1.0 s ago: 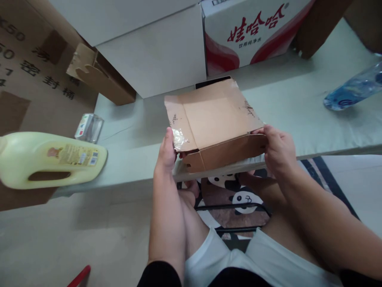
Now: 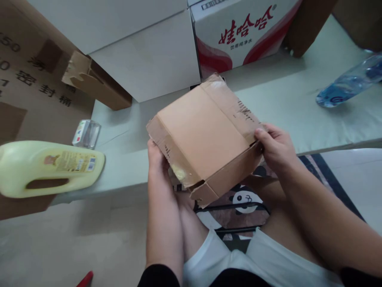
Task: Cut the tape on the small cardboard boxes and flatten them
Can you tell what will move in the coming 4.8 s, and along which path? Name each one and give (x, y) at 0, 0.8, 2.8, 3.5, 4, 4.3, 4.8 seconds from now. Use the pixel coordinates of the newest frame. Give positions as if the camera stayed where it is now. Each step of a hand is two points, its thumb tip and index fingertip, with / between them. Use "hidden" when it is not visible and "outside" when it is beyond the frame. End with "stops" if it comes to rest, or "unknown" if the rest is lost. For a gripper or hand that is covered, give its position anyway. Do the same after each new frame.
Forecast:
small brown cardboard box: (206, 137) (220, 147) (322, 24) stops
small brown cardboard box: (98, 82) (98, 82) (98, 82) (63, 124) (147, 147) (163, 152) (182, 148)
left hand: (159, 130)/(164, 133) (181, 138)/(184, 134) (138, 132)/(146, 135) (97, 157)/(107, 157) (91, 161)/(98, 153) (116, 149)/(151, 140) (164, 132)/(170, 127)
right hand: (252, 129)/(249, 135) (248, 132)/(260, 106) (308, 6)/outside (97, 137)/(84, 115) (173, 138)/(172, 109) (217, 147)/(238, 108) (238, 151)/(223, 142)

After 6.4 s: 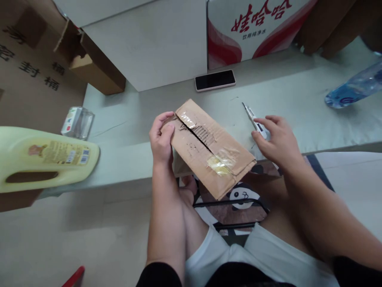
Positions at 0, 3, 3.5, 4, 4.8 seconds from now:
small brown cardboard box: (210, 150) (188, 153) (215, 138) (221, 136) (209, 166)
left hand: (174, 124)/(172, 116) (159, 112)/(165, 110) unknown
right hand: (253, 132)/(252, 123) (253, 140)/(250, 133) (253, 163)/(244, 139) (236, 154)/(246, 147) (268, 161)/(261, 162)

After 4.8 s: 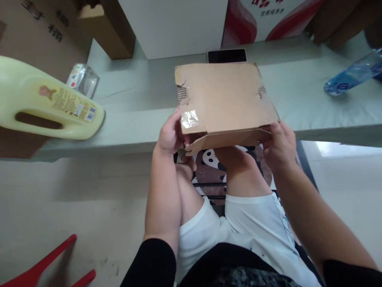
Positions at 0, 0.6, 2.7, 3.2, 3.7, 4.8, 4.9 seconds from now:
small brown cardboard box: (224, 105) (225, 127) outside outside outside stops
small brown cardboard box: (109, 30) (109, 30) (109, 30) (109, 30) (109, 30) (157, 83) (183, 94)
left hand: (180, 110)/(189, 105) (191, 107)/(190, 109) (185, 77)/(190, 81) (180, 76)/(185, 80) (169, 78)/(175, 82) (98, 112)/(102, 109) (109, 97)/(112, 93)
right hand: (269, 122)/(261, 127) (275, 128)/(271, 135) outside unknown

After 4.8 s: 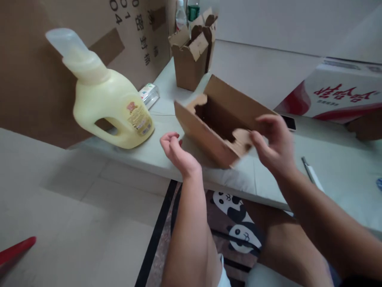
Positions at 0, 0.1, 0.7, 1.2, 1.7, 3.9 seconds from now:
small brown cardboard box: (222, 124) (251, 145) (282, 189) (269, 163) (290, 132) (266, 171)
left hand: (175, 138)/(179, 137) (195, 132)/(196, 128) (268, 150)/(278, 144) (237, 136)/(244, 131) (256, 146)/(247, 167) (260, 142)/(248, 132)
right hand: (249, 133)/(250, 122) (278, 157)/(287, 142) (321, 229)/(309, 195) (322, 205)/(302, 179) (324, 202)/(340, 167) unknown

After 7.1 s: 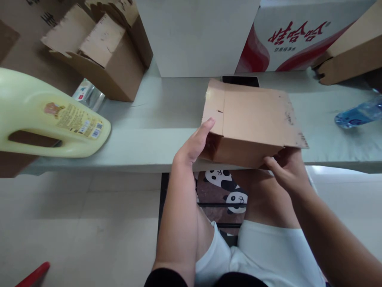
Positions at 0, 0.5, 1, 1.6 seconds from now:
small brown cardboard box: (251, 124) (259, 126) (254, 137) (229, 118)
right hand: (263, 157)/(270, 146) (299, 140)/(292, 142) (304, 143)/(293, 142) (285, 146)/(280, 141)

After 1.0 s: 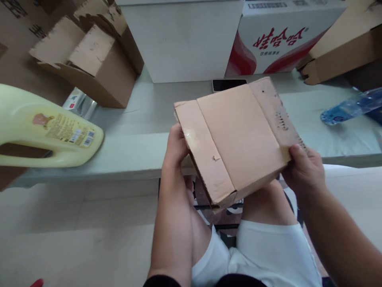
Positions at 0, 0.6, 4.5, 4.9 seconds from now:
small brown cardboard box: (239, 140) (215, 123) (278, 49) (278, 49)
left hand: (203, 132)/(196, 127) (170, 113)/(183, 120) (199, 99)/(203, 106) (150, 115)/(160, 119)
right hand: (290, 143)/(280, 142) (274, 146)/(270, 141) unknown

